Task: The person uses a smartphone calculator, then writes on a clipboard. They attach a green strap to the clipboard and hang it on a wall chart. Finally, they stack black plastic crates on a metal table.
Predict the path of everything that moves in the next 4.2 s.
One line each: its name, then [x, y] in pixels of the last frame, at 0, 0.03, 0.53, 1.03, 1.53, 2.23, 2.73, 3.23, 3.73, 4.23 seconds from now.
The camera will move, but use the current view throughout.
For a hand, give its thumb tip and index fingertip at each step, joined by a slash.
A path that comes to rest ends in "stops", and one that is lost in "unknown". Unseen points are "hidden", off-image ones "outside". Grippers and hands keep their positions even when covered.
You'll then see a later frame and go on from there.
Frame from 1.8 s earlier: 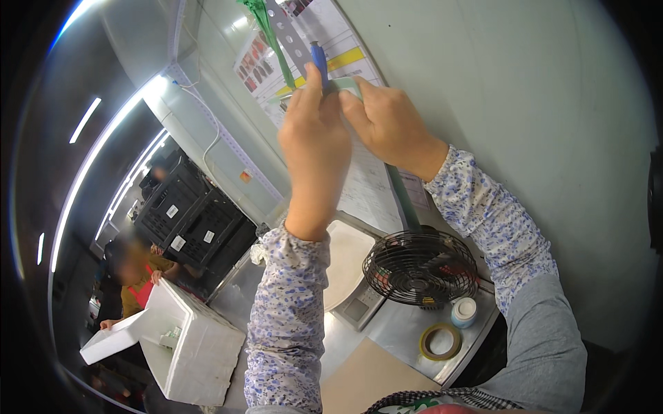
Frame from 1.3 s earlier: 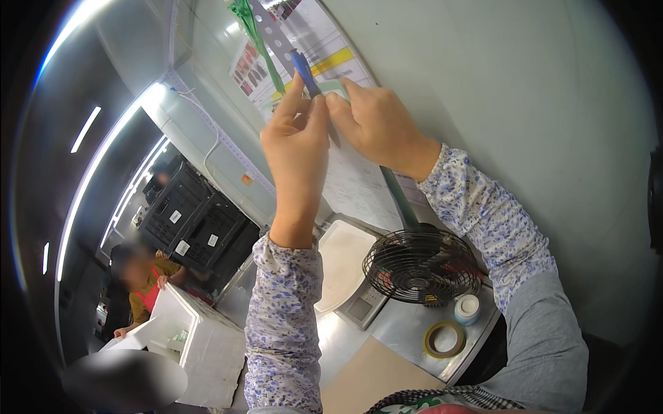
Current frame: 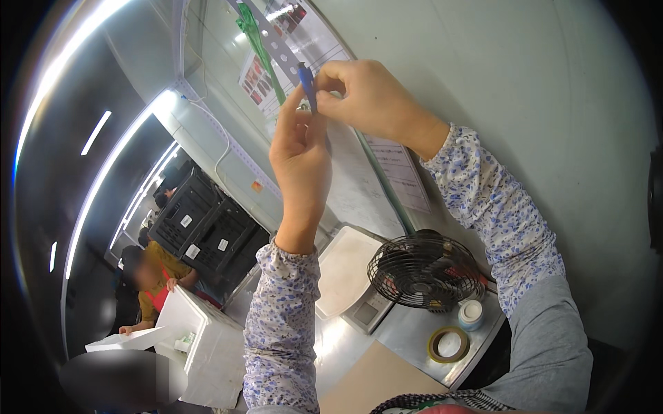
blue pen: [315, 107] [316, 106] [323, 99] [321, 104] [319, 103] [322, 107] [321, 106] [365, 86] [347, 98] [342, 108]
green clipboard with paper: [350, 176] [351, 176] [351, 179] [348, 178] [352, 180] [351, 181] [347, 178] [345, 160] [337, 161] [328, 160]
left hand: [323, 118]/[305, 87] [322, 118]/[306, 87] [329, 113]/[316, 84] [325, 112]/[313, 88] [326, 116]/[313, 92] [325, 118]/[313, 95] [325, 114]/[317, 94] [356, 111]/[350, 92] [340, 120]/[330, 101] [336, 129]/[329, 101]
right hand: [320, 97]/[322, 92] [320, 96]/[323, 92] [327, 93]/[331, 88] [342, 121]/[347, 110] [342, 117]/[345, 107] [344, 122]/[350, 115] [342, 119]/[343, 108] [369, 79]/[365, 74] [354, 81]/[346, 80] [344, 98]/[338, 100]

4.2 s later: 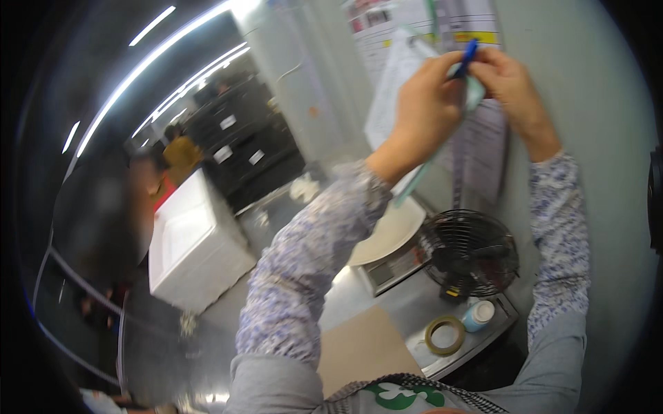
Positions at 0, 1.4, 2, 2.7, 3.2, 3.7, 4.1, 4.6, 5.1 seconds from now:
blue pen: [462, 70] [458, 77] [431, 99] stops
green clipboard with paper: [416, 112] [430, 121] [415, 138] stops
black plastic crate: hidden hidden hidden hidden hidden hidden [117, 267] [125, 260] [146, 267]
left hand: [454, 85]/[460, 58] [461, 100]/[466, 69] [269, 203]/[267, 193] [227, 359]/[229, 349] [149, 308]/[138, 296] [223, 358]/[226, 345] [210, 388]/[221, 380] [120, 303]/[133, 293] [115, 289]/[126, 283]
right hand: [471, 63]/[461, 62] [487, 92]/[489, 87] [533, 159]/[522, 149] [309, 366]/[306, 355] outside/[337, 409] outside outside/[294, 410] [140, 229]/[182, 224] [152, 268]/[160, 270]

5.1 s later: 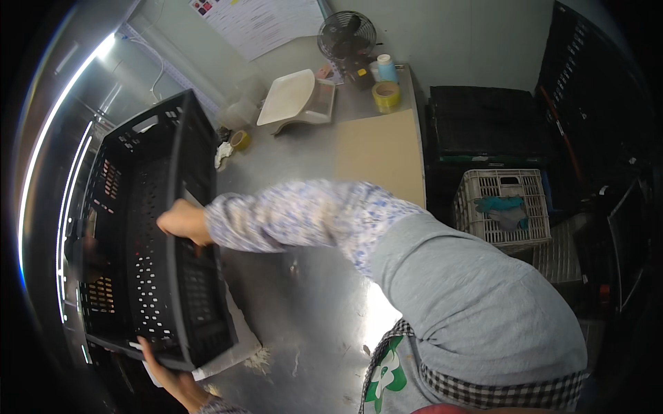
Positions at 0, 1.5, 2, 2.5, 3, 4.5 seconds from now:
black plastic crate: [155, 238] [523, 85] [495, 95] stops
black plastic crate: hidden [131, 197] [131, 197] [131, 197] [158, 232] [507, 61]
left hand: [142, 338]/[149, 328] [448, 100]/[436, 91] [370, 230]/[366, 222] [202, 346]/[195, 337] [196, 353]/[205, 332] [437, 107]/[439, 111]
right hand: [164, 227]/[173, 229] [540, 123]/[531, 130] [480, 134]/[474, 142] [175, 100]/[205, 107] [124, 187]/[133, 183] [534, 54]/[538, 60]

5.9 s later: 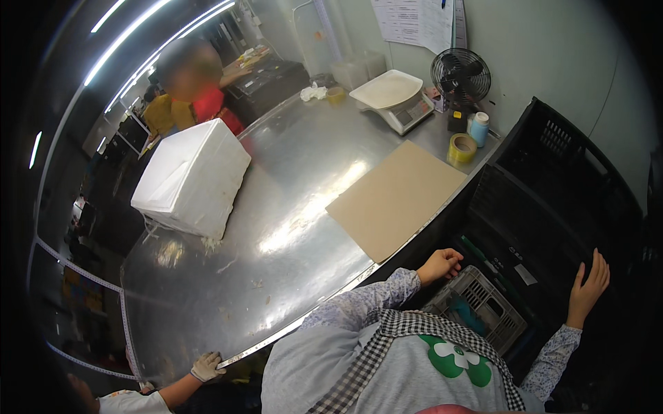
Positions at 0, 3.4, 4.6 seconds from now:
black plastic crate: [528, 243] [410, 406] [346, 371]
black plastic crate: [559, 197] hidden [232, 252]
left hand: [456, 259]/[461, 260] [423, 392]/outside [371, 400]/[359, 407]

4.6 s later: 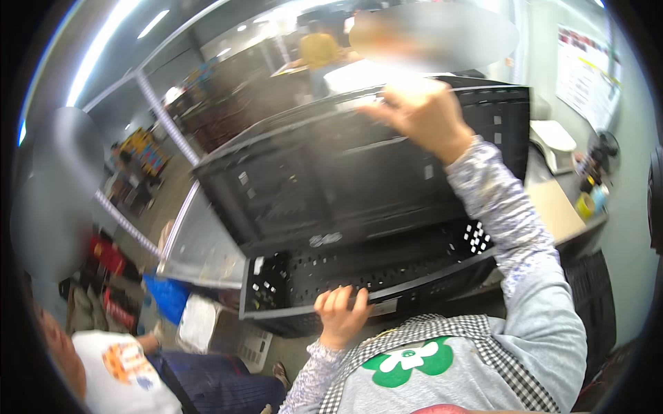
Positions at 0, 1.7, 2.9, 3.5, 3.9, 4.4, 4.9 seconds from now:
black plastic crate: [368, 277] [362, 292] [364, 255] [356, 243] [359, 233] [366, 230] [330, 228]
black plastic crate: [357, 166] [386, 184] [351, 183] [341, 176] [333, 172] [321, 167] [290, 180]
left hand: [363, 311]/[357, 299] [365, 295]/[356, 278] [296, 256]/[270, 243] [418, 265]/[357, 267] [395, 257]/[348, 265] [339, 277]/[303, 277] [247, 262]/[243, 259]
right hand: [359, 118]/[393, 115] [378, 210]/[390, 192] [463, 228]/[461, 214] [443, 148]/[433, 150] [436, 151]/[430, 147] [430, 168]/[425, 163] [407, 225]/[409, 218]

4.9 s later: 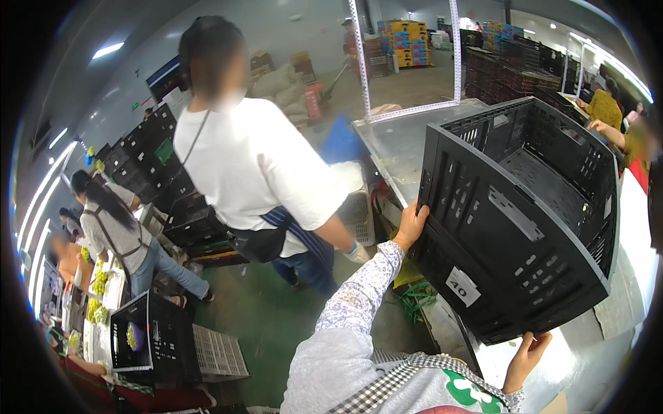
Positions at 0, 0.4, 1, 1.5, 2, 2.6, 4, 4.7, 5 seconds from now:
black plastic crate: [502, 264] [495, 232] [470, 224] [491, 238] [509, 243] [493, 258] [495, 263] [548, 282] [548, 282]
black plastic crate: [523, 197] [516, 176] [518, 172] [546, 188] [564, 196] [562, 201] [577, 214] [597, 250] [597, 250]
left hand: [427, 206]/[426, 199] [433, 174]/[435, 179] [427, 179]/[428, 178] [434, 193]/[438, 197] [443, 199]/[444, 201] [419, 207]/[418, 199] [418, 212]/[424, 207] [461, 246]/[462, 244] [379, 347]/[380, 344]
right hand: [531, 333]/[537, 330] [502, 290]/[515, 290] [491, 293]/[507, 290] [517, 308]/[527, 306] [529, 315]/[537, 314] [501, 335]/[517, 333] [494, 348]/[509, 349] [499, 371]/[492, 379] [388, 410]/[393, 405]

